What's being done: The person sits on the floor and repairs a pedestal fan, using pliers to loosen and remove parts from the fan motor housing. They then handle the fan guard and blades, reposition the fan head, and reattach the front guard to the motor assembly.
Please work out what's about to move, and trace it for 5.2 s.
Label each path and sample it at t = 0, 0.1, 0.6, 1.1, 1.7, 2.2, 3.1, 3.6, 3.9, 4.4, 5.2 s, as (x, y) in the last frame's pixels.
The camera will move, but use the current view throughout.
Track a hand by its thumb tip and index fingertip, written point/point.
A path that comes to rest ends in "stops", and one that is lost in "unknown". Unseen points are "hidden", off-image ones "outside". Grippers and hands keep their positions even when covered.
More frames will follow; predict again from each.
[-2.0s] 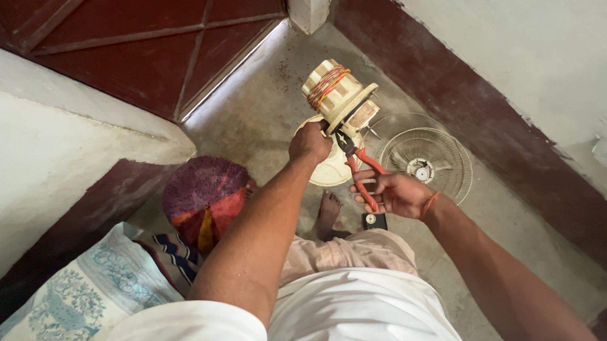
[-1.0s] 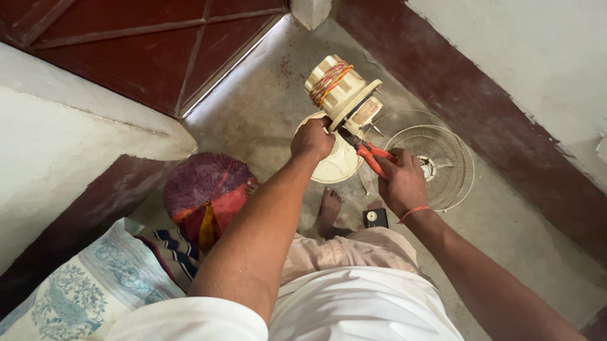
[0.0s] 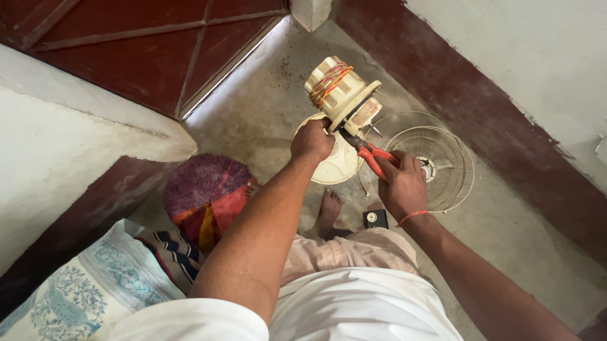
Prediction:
right hand: (383, 177)/(377, 158) (383, 177)/(378, 159) (381, 180)/(376, 157) (380, 178)/(376, 161) (381, 187)/(373, 183) (386, 188)/(377, 169) (377, 179)/(373, 181) (376, 188)/(361, 175) (386, 185)/(378, 165) (383, 177)/(375, 157) (380, 174)/(378, 165)

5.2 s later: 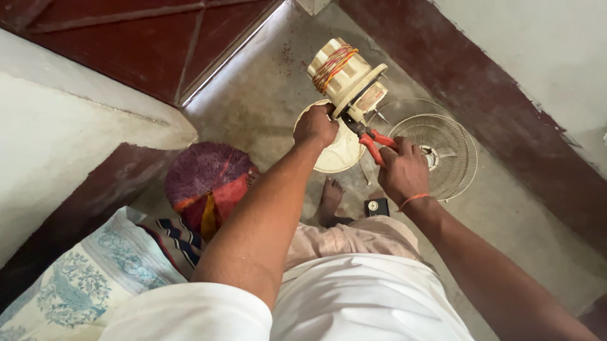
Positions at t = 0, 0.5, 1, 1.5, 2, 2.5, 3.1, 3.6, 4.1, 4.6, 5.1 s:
red-handled pliers: (368, 138) (366, 141) (368, 140) (362, 154) (354, 132) (360, 94) (423, 101) (395, 157) (397, 161) (378, 160) (371, 150)
cream pedestal fan with exposed motor: (347, 82) (347, 82) (347, 83) (347, 84) (356, 57) (356, 57) (356, 57) (361, 84) (349, 97) (344, 107) (337, 117)
left hand: (334, 122)/(337, 111) (334, 122)/(337, 110) (336, 122)/(339, 109) (337, 123)/(331, 115) (337, 93)/(362, 100) (351, 36)/(379, 54) (398, 64)/(384, 66) (364, 88)/(341, 96) (355, 94)/(326, 103) (348, 107)/(325, 110) (339, 112)/(319, 119)
right hand: (383, 162)/(381, 153) (378, 169)/(376, 170) (389, 177)/(378, 171) (380, 181)/(360, 167) (395, 124)/(351, 126) (415, 84)/(355, 76) (408, 126)/(410, 101) (385, 179)/(384, 159) (390, 184)/(385, 163) (382, 186)/(380, 175) (383, 172)/(380, 153)

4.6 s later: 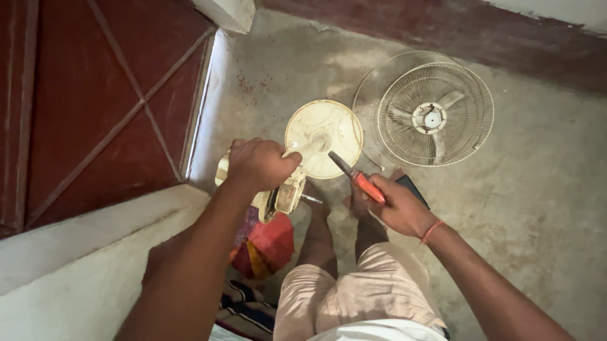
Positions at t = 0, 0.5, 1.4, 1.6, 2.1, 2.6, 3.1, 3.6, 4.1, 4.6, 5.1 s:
red-handled pliers: (359, 179) (343, 182) (338, 200) (333, 204) (330, 209) (329, 214) (327, 217) (330, 220) (337, 212) (333, 209) (323, 211)
cream pedestal fan with exposed motor: (272, 191) (271, 204) (271, 231) (268, 239) (263, 247) (261, 251) (260, 254) (262, 256) (262, 252) (261, 255) (255, 255)
left hand: (295, 157)/(279, 164) (290, 164)/(277, 176) (284, 193)/(280, 198) (281, 198)/(278, 201) (278, 201)/(275, 208) (276, 202)/(275, 208) (277, 204)/(272, 212) (281, 205)/(278, 212) (288, 201)/(281, 212) (283, 203)/(277, 212) (275, 203)/(274, 208)
right hand: (374, 205)/(367, 194) (364, 198)/(352, 180) (362, 215)/(341, 198) (348, 222)/(338, 201) (349, 226)/(339, 207) (352, 233)/(336, 212) (353, 238)/(334, 216) (352, 233)/(337, 224) (355, 227)/(332, 221) (350, 228)/(339, 206) (340, 230)/(338, 209)

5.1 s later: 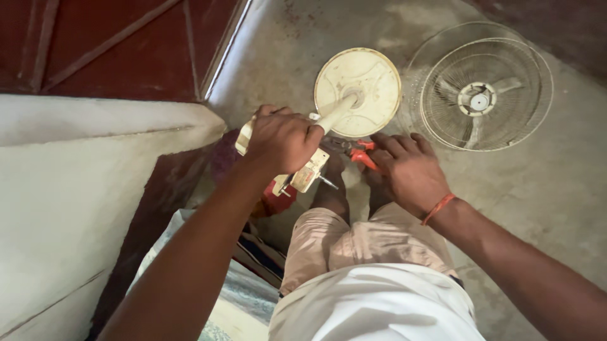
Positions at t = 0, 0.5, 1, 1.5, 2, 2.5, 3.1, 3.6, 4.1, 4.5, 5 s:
red-handled pliers: (357, 152) (353, 155) (350, 160) (346, 165) (338, 179) (350, 161) (344, 163) (343, 166) (338, 174) (354, 163) (354, 153)
cream pedestal fan with exposed motor: (290, 166) (289, 167) (286, 170) (282, 176) (270, 181) (278, 178) (276, 178) (280, 180) (271, 178) (282, 170) (284, 167)
left hand: (312, 129)/(306, 136) (313, 127)/(301, 141) (307, 133)/(299, 140) (302, 142)/(299, 147) (289, 148)/(284, 153) (295, 146)/(291, 151) (295, 145)/(291, 150) (297, 146)/(291, 151) (287, 144)/(283, 146) (303, 131)/(297, 140) (309, 126)/(295, 139)
right hand: (369, 174)/(373, 153) (365, 180)/(366, 156) (373, 187)/(362, 161) (368, 190)/(357, 167) (362, 201)/(341, 190) (375, 188)/(356, 162) (371, 184)/(359, 162) (366, 188)/(356, 166) (362, 202)/(350, 195) (368, 181)/(348, 161) (362, 176)/(364, 156)

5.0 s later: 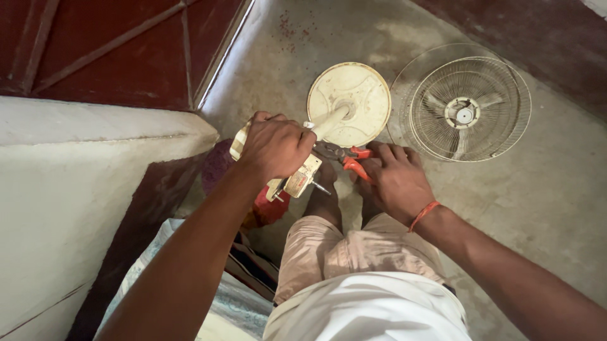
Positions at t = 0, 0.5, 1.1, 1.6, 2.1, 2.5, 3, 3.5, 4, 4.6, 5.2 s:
red-handled pliers: (352, 159) (352, 157) (355, 159) (360, 149) (388, 137) (405, 116) (462, 113) (402, 104) (382, 48) (364, 44) (383, 29)
cream pedestal fan with exposed motor: (284, 172) (286, 171) (291, 161) (299, 141) (305, 119) (311, 112) (308, 117) (305, 112) (317, 98) (313, 98) (329, 74)
left hand: (309, 132)/(294, 145) (309, 131)/(296, 148) (317, 122)/(300, 138) (327, 98)/(310, 118) (337, 68)/(321, 82) (346, 58)/(331, 73) (343, 70)/(328, 83) (336, 64)/(326, 74) (350, 43)/(329, 56) (342, 44)/(325, 56) (353, 4)/(349, 22)
right hand: (360, 182)/(362, 162) (363, 180)/(362, 162) (361, 181)/(357, 172) (368, 175)/(361, 170) (391, 158)/(388, 150) (405, 137)/(413, 109) (455, 131)/(467, 103) (398, 128)/(406, 90) (382, 75)/(382, 28) (365, 70)/(363, 26) (378, 58)/(383, 9)

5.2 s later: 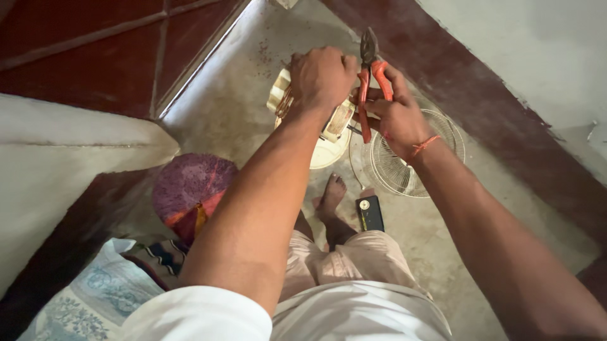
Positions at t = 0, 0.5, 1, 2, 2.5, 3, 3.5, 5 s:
red-handled pliers: (373, 81) (365, 78) (378, 117) (387, 187) (398, 230) (439, 248) (529, 267) (395, 213)
cream pedestal fan with exposed motor: (319, 110) (312, 100) stops
left hand: (348, 55)/(341, 68) (290, 115)/(280, 95) (242, 108)/(340, 73) (256, 135)/(371, 124) (269, 176)/(386, 163) (325, 192)/(430, 182) (398, 227)/(502, 197) (347, 208)/(382, 188)
right hand: (367, 105)/(373, 65) (360, 102)/(365, 64) (442, 83)/(361, 91) (447, 175)/(385, 158) (431, 222)/(399, 206) (473, 243)/(437, 221) (587, 253)/(540, 250) (421, 201)/(395, 206)

